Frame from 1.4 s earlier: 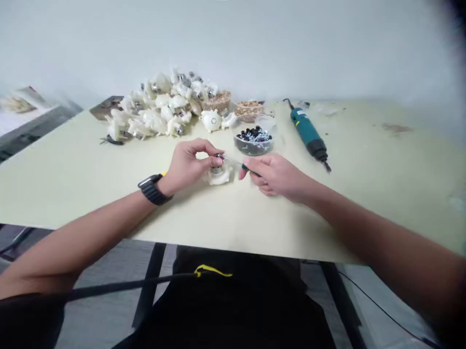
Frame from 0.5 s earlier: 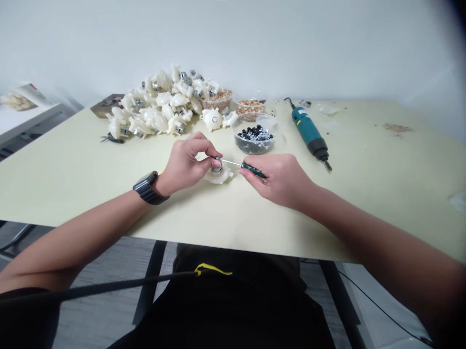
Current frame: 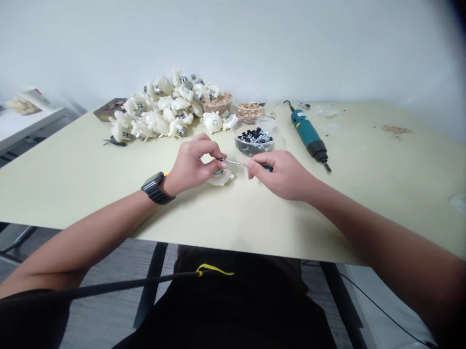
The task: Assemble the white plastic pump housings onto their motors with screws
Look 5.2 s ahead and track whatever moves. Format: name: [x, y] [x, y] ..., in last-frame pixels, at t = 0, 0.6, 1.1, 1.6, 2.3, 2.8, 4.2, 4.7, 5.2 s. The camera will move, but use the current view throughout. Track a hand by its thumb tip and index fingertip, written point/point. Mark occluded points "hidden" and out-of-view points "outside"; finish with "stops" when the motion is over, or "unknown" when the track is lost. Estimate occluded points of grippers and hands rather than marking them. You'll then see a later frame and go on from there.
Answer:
green-handled screwdriver: [253, 166] [256, 163] [262, 153] [259, 160] [260, 158] [261, 158] [262, 157] [263, 154] [269, 156]
small black plastic part with screw: [223, 160] [225, 157] [231, 151] [230, 156] stops
left hand: [229, 163]/[223, 162] [235, 162]/[223, 160] [238, 156]/[226, 155] [235, 160]/[227, 161] [234, 160]/[227, 161] [232, 160]/[227, 160] [233, 160]/[227, 161] [235, 160]/[227, 160] [237, 158]/[226, 157]
right hand: [244, 163]/[252, 180] [247, 164]/[257, 169] [254, 159]/[264, 158] [252, 164]/[262, 163] [251, 162]/[265, 162] [250, 162]/[264, 163] [253, 163]/[264, 160] [253, 159]/[267, 157] [248, 156]/[267, 162]

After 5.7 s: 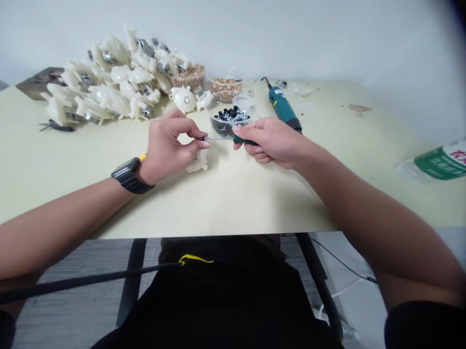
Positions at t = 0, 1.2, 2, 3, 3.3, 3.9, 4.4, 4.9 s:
right hand: [225, 123]/[237, 147] [229, 127]/[239, 148] [223, 139]/[238, 147] [229, 138]/[242, 145] [229, 145]/[242, 142] stops

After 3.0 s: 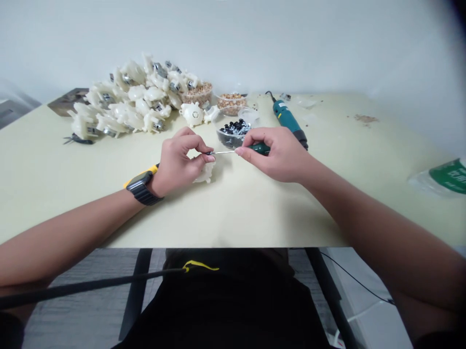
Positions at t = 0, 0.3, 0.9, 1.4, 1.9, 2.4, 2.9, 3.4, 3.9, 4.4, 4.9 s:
right hand: [235, 150]/[248, 157] [235, 157]/[248, 154] [236, 152]/[250, 156] [236, 153]/[248, 153] [237, 156]/[247, 154] [235, 150]/[251, 157] [237, 154]/[247, 150] [236, 153]/[249, 154] [238, 148]/[252, 157] [238, 156]/[247, 150] [240, 161]/[244, 158]

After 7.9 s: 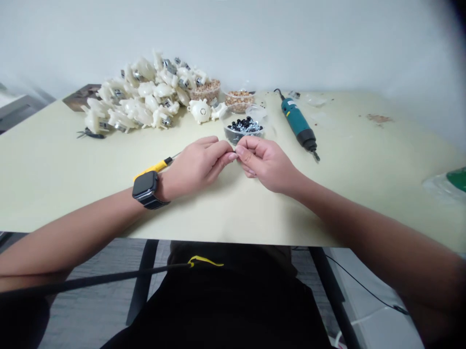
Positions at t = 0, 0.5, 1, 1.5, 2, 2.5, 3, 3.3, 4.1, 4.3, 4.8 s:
small black plastic part with screw: [234, 152] [233, 152] [231, 152] [227, 146] [231, 148] [231, 150] [231, 152] [230, 153] [230, 155] stops
left hand: [240, 161]/[225, 164] [237, 172]/[237, 153] [235, 160]/[223, 157] [229, 137]/[222, 161] [234, 147]/[222, 163] [238, 154]/[224, 158] [237, 158]/[224, 160] [236, 159]/[224, 160] [238, 163]/[222, 162] [240, 165]/[222, 163] [239, 167]/[222, 166]
right hand: [228, 146]/[241, 162] [231, 145]/[243, 159] [227, 144]/[240, 160] [241, 141]/[246, 152] [238, 146]/[240, 155] [236, 149]/[238, 159] [229, 150]/[236, 160] [231, 151]/[237, 163] [230, 153]/[238, 166] [229, 153]/[240, 169] [228, 156]/[241, 172]

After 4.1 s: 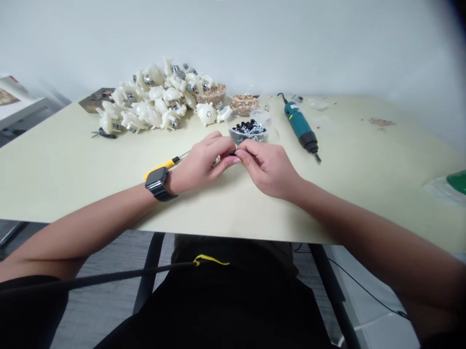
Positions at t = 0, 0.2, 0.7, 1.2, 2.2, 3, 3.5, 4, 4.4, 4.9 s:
green-handled screwdriver: hidden hidden hidden hidden hidden hidden hidden hidden [248, 159] [254, 139]
small black plastic part with screw: [235, 154] [236, 155] [236, 157] [237, 158] [237, 157] [239, 151] [239, 154] [238, 158] [224, 136] [218, 132]
left hand: [243, 161]/[227, 161] [244, 163]/[227, 162] [244, 165]/[227, 165] [245, 167]/[228, 166] [244, 165]/[228, 165] [241, 158]/[233, 163] [241, 161]/[228, 164] [243, 166]/[231, 167] [231, 137]/[218, 150] [220, 132]/[211, 143]
right hand: [236, 153]/[243, 165] [234, 152]/[244, 168] [233, 155]/[245, 171] [235, 158]/[247, 173] [235, 150]/[248, 169] [240, 151]/[246, 162] [242, 143]/[245, 162] [235, 149]/[247, 167] [249, 166]/[252, 163] [250, 141]/[251, 144]

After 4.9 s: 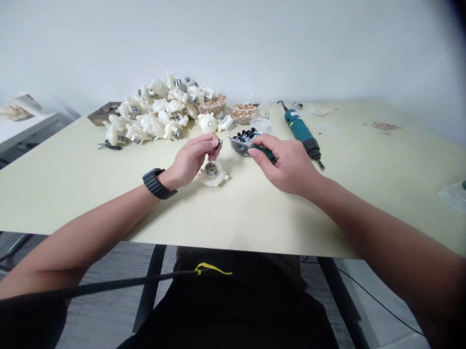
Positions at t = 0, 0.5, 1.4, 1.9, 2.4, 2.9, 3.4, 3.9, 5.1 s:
green-handled screwdriver: [255, 148] [254, 149] [255, 153] [256, 156] [260, 152] [262, 155] [262, 157] [260, 158] [243, 165]
small black plastic part with screw: [219, 142] [220, 144] [221, 146] [223, 147] [226, 148] [228, 151] [228, 153] [228, 154] [246, 154]
left hand: [220, 142]/[212, 153] [222, 144]/[211, 156] [223, 146]/[214, 159] [226, 146]/[215, 160] [231, 149]/[215, 162] [235, 154]/[220, 165] [236, 157]/[222, 166] [236, 158]/[224, 165] [224, 191]/[230, 157]
right hand: [251, 151]/[252, 154] [249, 156]/[247, 151] [251, 157]/[246, 152] [249, 162]/[258, 156] [251, 155]/[260, 163] [252, 161]/[260, 159] [249, 164]/[258, 160] [248, 156]/[260, 168] [241, 147]/[250, 151]

